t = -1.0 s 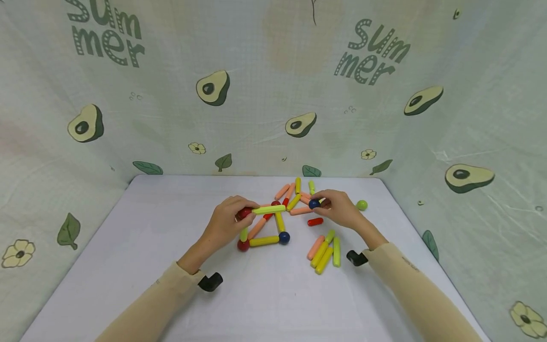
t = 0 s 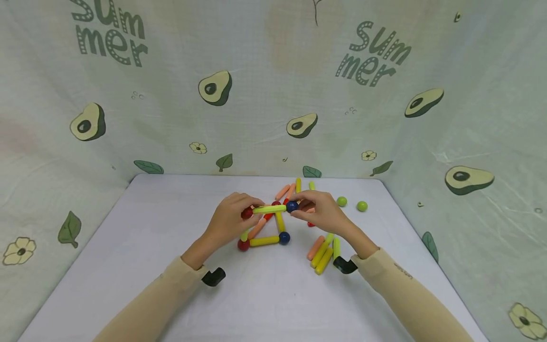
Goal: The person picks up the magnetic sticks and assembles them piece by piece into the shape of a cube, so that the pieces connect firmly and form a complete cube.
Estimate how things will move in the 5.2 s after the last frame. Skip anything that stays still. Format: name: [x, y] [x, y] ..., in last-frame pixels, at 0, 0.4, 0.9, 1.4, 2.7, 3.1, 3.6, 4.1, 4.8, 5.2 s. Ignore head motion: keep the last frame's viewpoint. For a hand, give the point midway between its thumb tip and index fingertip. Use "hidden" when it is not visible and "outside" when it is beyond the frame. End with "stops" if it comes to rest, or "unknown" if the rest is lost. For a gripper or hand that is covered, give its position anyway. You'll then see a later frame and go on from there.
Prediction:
dark blue magnetic ball: [291, 206] [291, 206] [290, 206] [290, 206] [290, 206] [290, 206] [289, 209] [289, 210] [280, 208] [279, 207]
long pink magnetic stick: hidden hidden hidden [303, 211] [295, 220] [291, 222] [286, 225] [286, 225] [279, 223] [279, 224]
left hand: [262, 213] [281, 211] [283, 211] [284, 210] [283, 210] [283, 211] [282, 213] [261, 214] [246, 216] [245, 217]
right hand: [292, 210] [292, 210] [293, 210] [305, 210] [297, 225] [291, 224] [286, 225] [286, 228] [279, 225] [305, 221]

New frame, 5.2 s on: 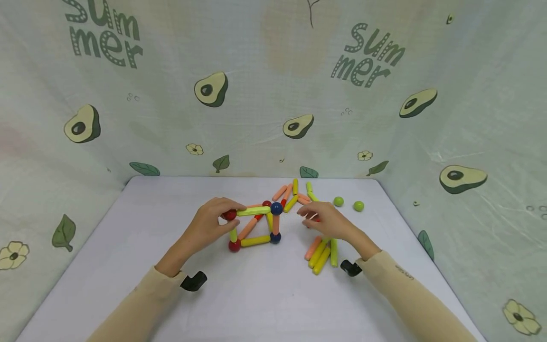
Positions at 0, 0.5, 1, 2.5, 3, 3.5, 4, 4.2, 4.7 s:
short red magnetic stick: [314, 222] [314, 223] [314, 223] [251, 229] [244, 223] stops
right hand: [302, 221] [317, 223] [317, 226] [253, 233] [245, 228] [259, 233] [307, 244] [314, 244] [307, 248]

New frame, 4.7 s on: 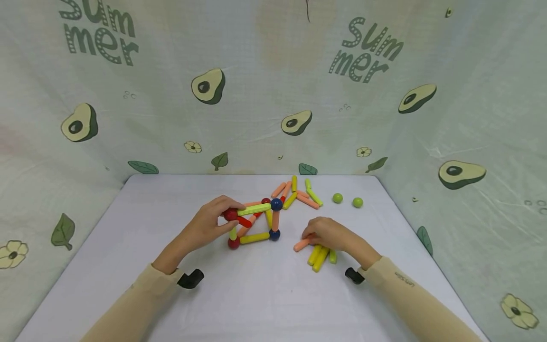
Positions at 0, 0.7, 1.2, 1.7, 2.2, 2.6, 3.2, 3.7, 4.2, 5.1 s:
dark blue magnetic ball: [276, 204] [277, 204] [276, 204] [275, 203] [275, 202] [275, 204] [265, 206] [260, 208] [260, 212] [243, 218]
long pink magnetic stick: [275, 220] [276, 217] [275, 215] [274, 213] [275, 218] [274, 220] [264, 223] [259, 224] [260, 227] [245, 233]
long pink magnetic stick: [303, 244] [266, 232] [260, 231] [257, 226] [258, 227] [259, 229] [246, 229] [247, 233] [248, 233] hidden
left hand: [241, 219] [241, 218] [240, 219] [240, 220] [240, 219] [240, 219] [235, 213] [255, 212] [255, 215] [245, 221]
right hand: [306, 245] [268, 239] [264, 237] [262, 233] [277, 228] [275, 230] [264, 232] [259, 234] [267, 215] [272, 227]

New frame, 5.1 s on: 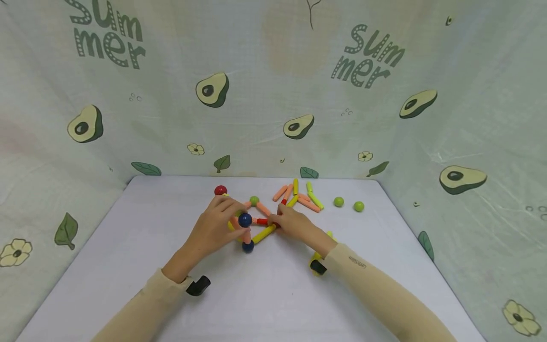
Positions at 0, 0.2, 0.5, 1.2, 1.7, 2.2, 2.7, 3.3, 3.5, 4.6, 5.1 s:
dark blue magnetic ball: [244, 219] [241, 217] [236, 216] [234, 218] stops
long pink magnetic stick: [247, 235] [240, 233] [234, 233] stops
long pink magnetic stick: [309, 205] [309, 205] [309, 205] [305, 203] [300, 212] [263, 214] [251, 215] [256, 213] stops
green magnetic ball: [338, 201] [338, 201] [338, 201] [338, 201] [338, 201] [338, 201] [338, 201] [338, 201] [336, 201] [322, 201] [283, 210]
right hand: [273, 230] [273, 234] [272, 242] [310, 208] [302, 214] [268, 219] [257, 219] [277, 212] [308, 203] [324, 203] [286, 214]

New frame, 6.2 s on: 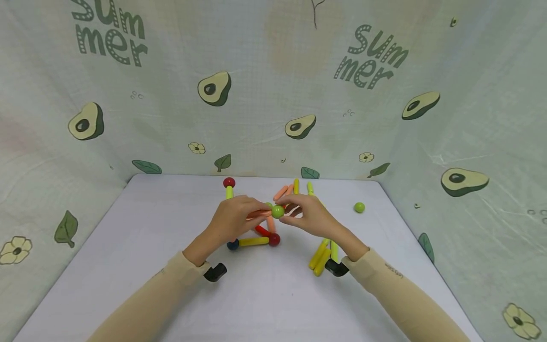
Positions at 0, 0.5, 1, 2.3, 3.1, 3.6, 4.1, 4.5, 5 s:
long yellow magnetic stick: [317, 256] [317, 256] [316, 256] [294, 224] [277, 227] [277, 225] stops
left hand: [267, 217] [268, 215] [268, 216] [269, 216] [269, 217] [252, 215] [242, 219] stops
right hand: [280, 214] [315, 233] [322, 249] [300, 235] [276, 235] [275, 234] [276, 231] [309, 231] [321, 238]

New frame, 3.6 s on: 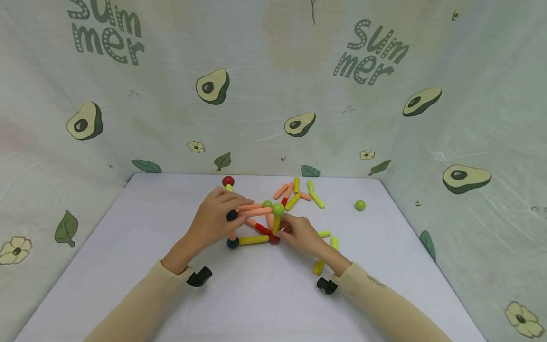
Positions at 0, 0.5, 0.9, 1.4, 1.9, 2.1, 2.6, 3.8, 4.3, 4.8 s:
short lime green magnetic stick: [324, 234] [324, 234] [324, 234] [320, 233] [289, 232] [276, 230] [252, 225] [242, 222] stops
long yellow magnetic stick: [320, 267] [320, 267] [320, 267] [320, 267] [320, 267] [320, 267] [320, 267] [320, 267] [320, 267] [299, 253]
left hand: [251, 214] [241, 218] stops
right hand: [275, 233] [276, 230] [309, 229] [322, 237] [290, 237] [277, 236] [253, 230] [253, 229] [311, 254] [305, 257]

